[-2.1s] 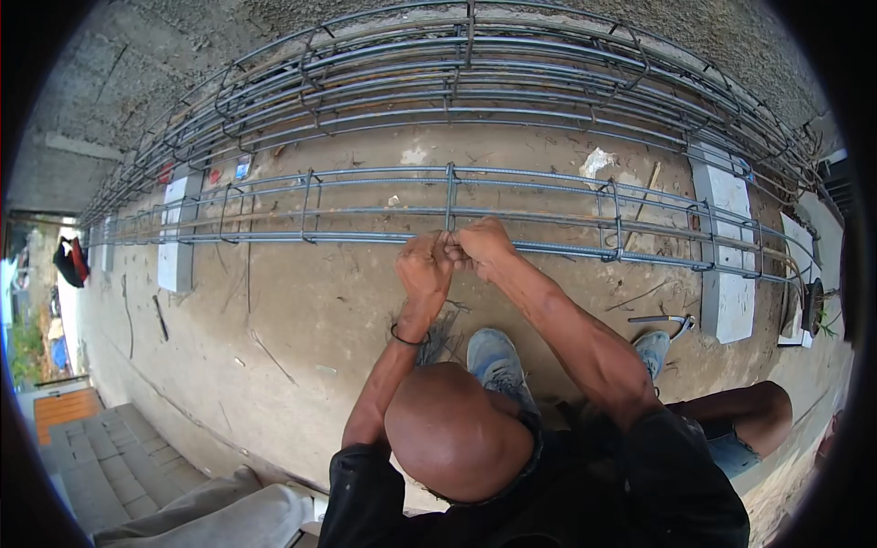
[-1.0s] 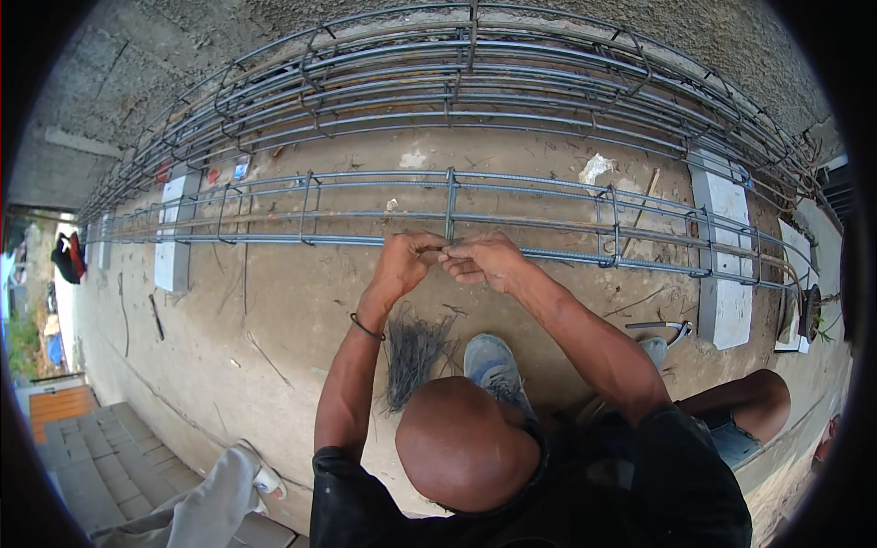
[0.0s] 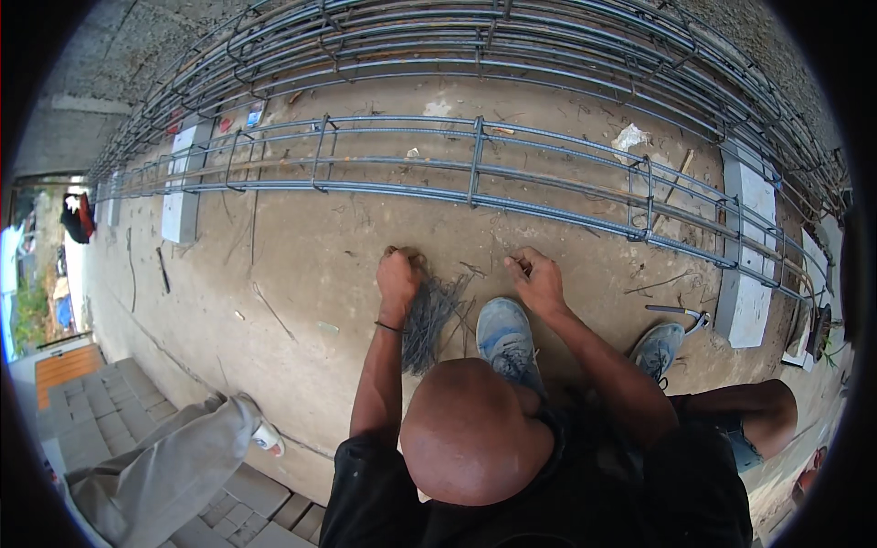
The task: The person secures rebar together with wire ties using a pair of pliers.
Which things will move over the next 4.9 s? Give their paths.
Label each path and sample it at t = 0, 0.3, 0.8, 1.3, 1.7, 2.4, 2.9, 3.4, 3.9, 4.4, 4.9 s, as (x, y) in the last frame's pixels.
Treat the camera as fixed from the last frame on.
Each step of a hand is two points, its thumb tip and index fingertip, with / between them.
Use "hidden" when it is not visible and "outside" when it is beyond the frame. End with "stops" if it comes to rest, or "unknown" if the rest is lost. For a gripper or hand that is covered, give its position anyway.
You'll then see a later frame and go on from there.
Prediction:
thin wire tie: (517, 262) (467, 267) hidden hidden hidden hidden hidden hidden hidden hidden hidden
thin wire tie: (417, 266) (364, 261) (464, 229) (458, 206) (454, 194) (466, 212) (457, 203) (467, 200) (474, 209) (477, 202) (485, 199)
left hand: (418, 255)/(415, 251) (322, 254)/(322, 257) (434, 210)/(432, 207) (446, 183)/(445, 177) (435, 149)/(438, 156) (459, 209)/(462, 208) (416, 200)/(427, 202) (454, 185)/(462, 185) (460, 187)/(460, 191) (470, 201)/(471, 197) (474, 203)/(471, 199)
right hand: (512, 259)/(519, 254) (483, 267)/(489, 258) (494, 248)/(492, 243) (460, 216)/(458, 212) (460, 229)/(455, 225) (465, 211)/(457, 217) (463, 200)/(472, 207) (466, 189)/(474, 182) (492, 215)/(484, 218) (487, 193)/(492, 205) (507, 201)/(516, 207)

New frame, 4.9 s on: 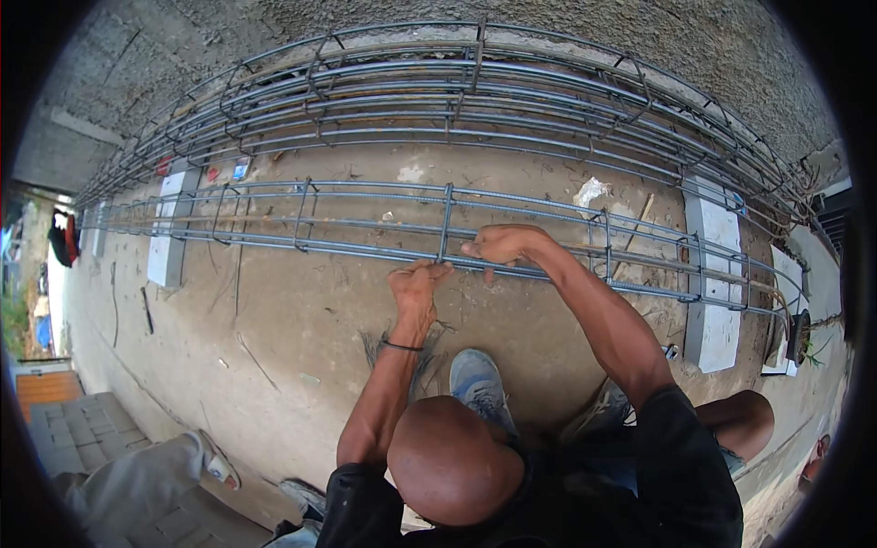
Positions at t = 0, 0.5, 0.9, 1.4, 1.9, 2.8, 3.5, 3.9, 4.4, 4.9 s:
blue-handled pliers: (669, 352) (669, 352) (669, 352) (669, 352) (669, 352) (669, 352) (644, 350) (645, 354) (502, 296) (425, 289)
thin wire tie: (451, 260) (436, 257) (439, 256) (429, 270) (437, 276) (429, 270) (440, 261) (437, 259) (444, 262) (426, 267)
left hand: (441, 265)/(439, 261) (443, 264)/(446, 264) (444, 258)/(445, 264) (426, 249)/(421, 254) (484, 304)/(471, 307) (433, 285)/(422, 286) (427, 283)/(422, 278) (419, 268)/(415, 287) (438, 285)/(437, 289) (437, 295)/(439, 283)
right hand: (472, 261)/(481, 266) (454, 230)/(455, 228) (437, 233)/(437, 239) (415, 291)/(414, 292) (393, 278)/(385, 278) (419, 299)/(415, 306) (628, 340)/(639, 356) (635, 357)/(629, 361) (510, 371)/(499, 335) (460, 362)/(470, 325)

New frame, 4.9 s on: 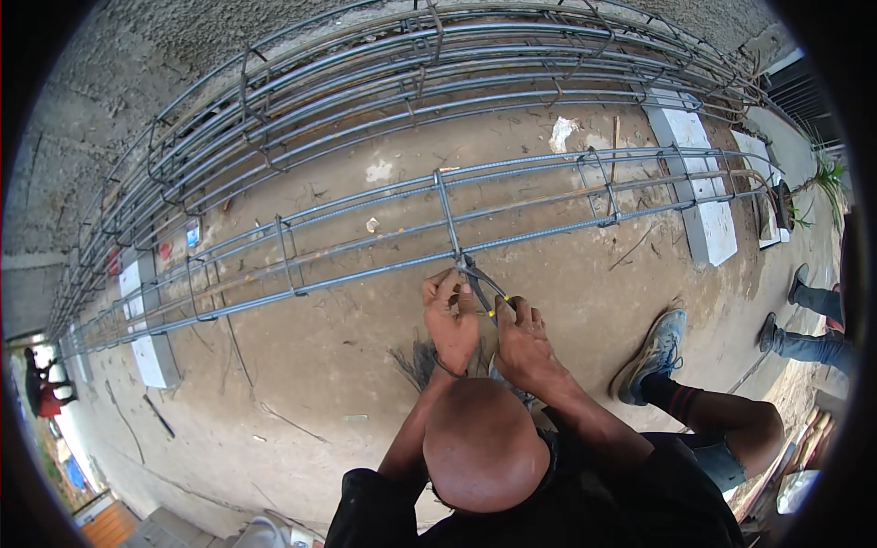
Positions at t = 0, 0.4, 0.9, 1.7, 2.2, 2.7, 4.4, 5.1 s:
blue-handled pliers: (488, 290) (482, 304) (502, 315) (471, 314) (491, 326) (503, 330) (504, 308) (498, 315)
left hand: (462, 285)/(460, 272) (457, 290)/(456, 273) (484, 251)/(487, 269) (457, 277)/(459, 280) (489, 269)/(487, 284) (498, 286)/(470, 306) (479, 279)/(502, 275) (483, 298)/(505, 285)
right hand: (510, 342)/(505, 302) (501, 339)/(496, 327) (510, 337)/(494, 325) (452, 338)/(454, 329) (484, 371)/(484, 350) (496, 354)/(491, 360) (513, 332)/(510, 328) (495, 350)/(495, 341)

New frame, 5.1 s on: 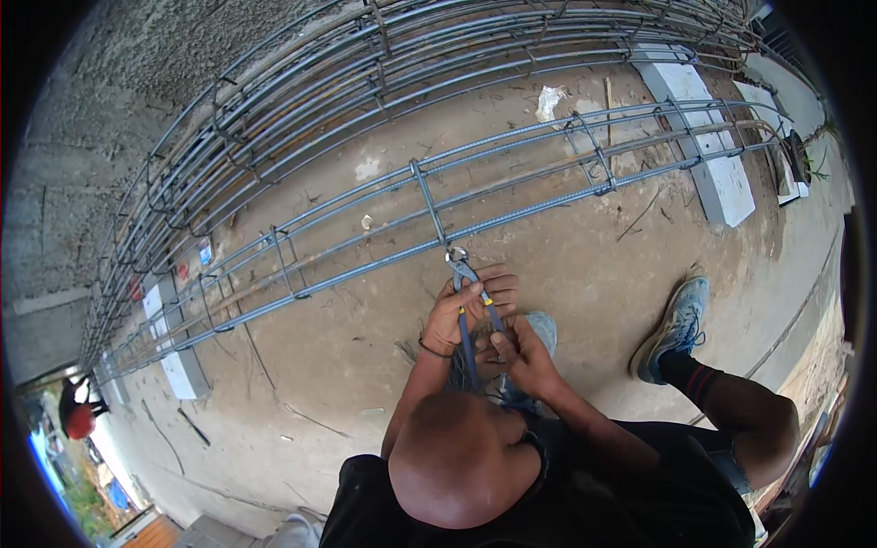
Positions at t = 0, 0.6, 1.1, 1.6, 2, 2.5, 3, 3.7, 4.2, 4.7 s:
blue-handled pliers: (474, 301) (475, 298) (471, 299) (470, 298) (478, 293) (478, 299) (492, 296) (472, 300) (498, 286) (580, 263)
left hand: (476, 283)/(500, 267) (484, 286)/(488, 273) (476, 269)/(486, 267) (475, 270)/(489, 266) (484, 256)/(486, 268) (477, 283)/(459, 303) (510, 271)/(503, 280) (475, 284)/(476, 285) (494, 264)/(500, 271) (432, 352)/(423, 351)
right hand: (495, 336)/(495, 326) (507, 320)/(499, 315) (499, 324)/(495, 319) (500, 330)/(498, 327) (502, 338)/(522, 301) (501, 333)/(489, 346) (542, 301)/(537, 297) (503, 329)/(496, 358) (553, 307)/(554, 270) (596, 266)/(598, 242)

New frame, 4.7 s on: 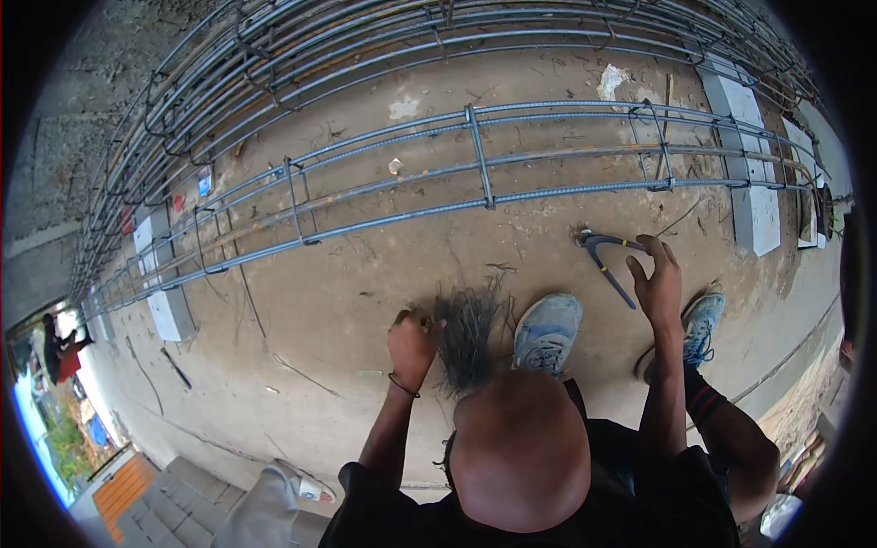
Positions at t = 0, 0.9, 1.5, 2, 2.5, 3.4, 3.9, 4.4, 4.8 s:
thin wire tie: (436, 323) (471, 293) (520, 190) (467, 113) (451, 100) (455, 92) (457, 95) (470, 78) (466, 85)
left hand: (442, 320)/(432, 317) (476, 323)/(480, 309) (492, 233)/(486, 214) (446, 111)/(435, 127) (444, 89)/(439, 97) (451, 85)/(452, 99) (456, 96)/(450, 99) (471, 86)/(458, 89) (463, 100)/(458, 104)
right hand: (629, 262)/(636, 239) (473, 272)/(481, 268) (568, 175)/(563, 168) (481, 129)/(485, 137) (474, 101)/(481, 101) (472, 102)/(477, 93) (454, 97)/(468, 90) (464, 106)/(469, 96) (510, 129)/(519, 121)

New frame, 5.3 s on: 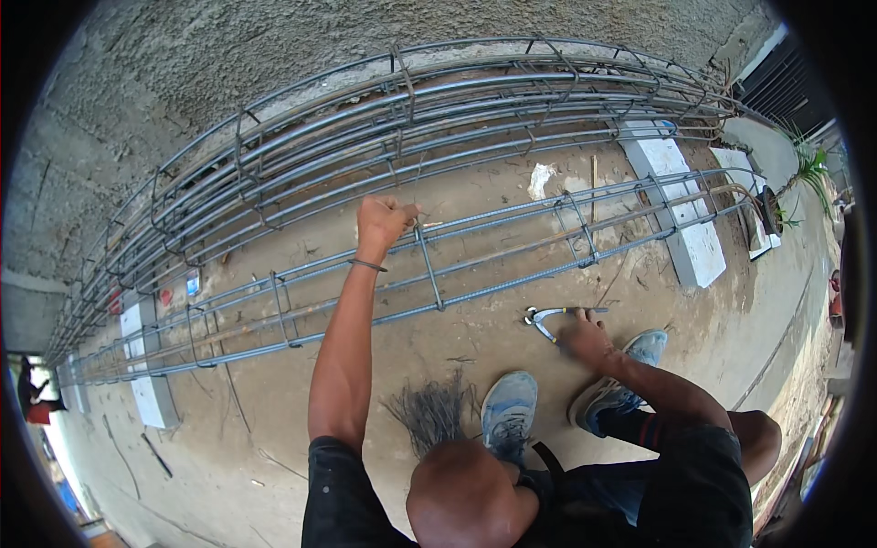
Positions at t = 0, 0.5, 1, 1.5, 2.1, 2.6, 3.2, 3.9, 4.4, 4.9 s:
blue-handled pliers: (555, 322) (561, 321) (563, 336) (468, 184) (498, 157) (456, 189) (412, 159) (405, 168) (384, 196) (411, 165)
left hand: (415, 208)/(409, 216) (416, 216)/(418, 210) (423, 217)/(426, 209) (424, 220)/(425, 212) (423, 224)/(423, 206) (420, 228)/(423, 207) (450, 174)/(440, 182) (429, 178)/(411, 168) (423, 186)/(400, 184) (416, 169)/(410, 165)
right hand: (572, 354)/(565, 332) (572, 341)/(569, 318) (584, 338)/(574, 323) (489, 184)/(484, 176) (530, 176)/(522, 157) (472, 184)/(463, 172) (418, 159)/(391, 147) (339, 154)/(362, 169) (308, 180)/(331, 176) (326, 186)/(361, 117)

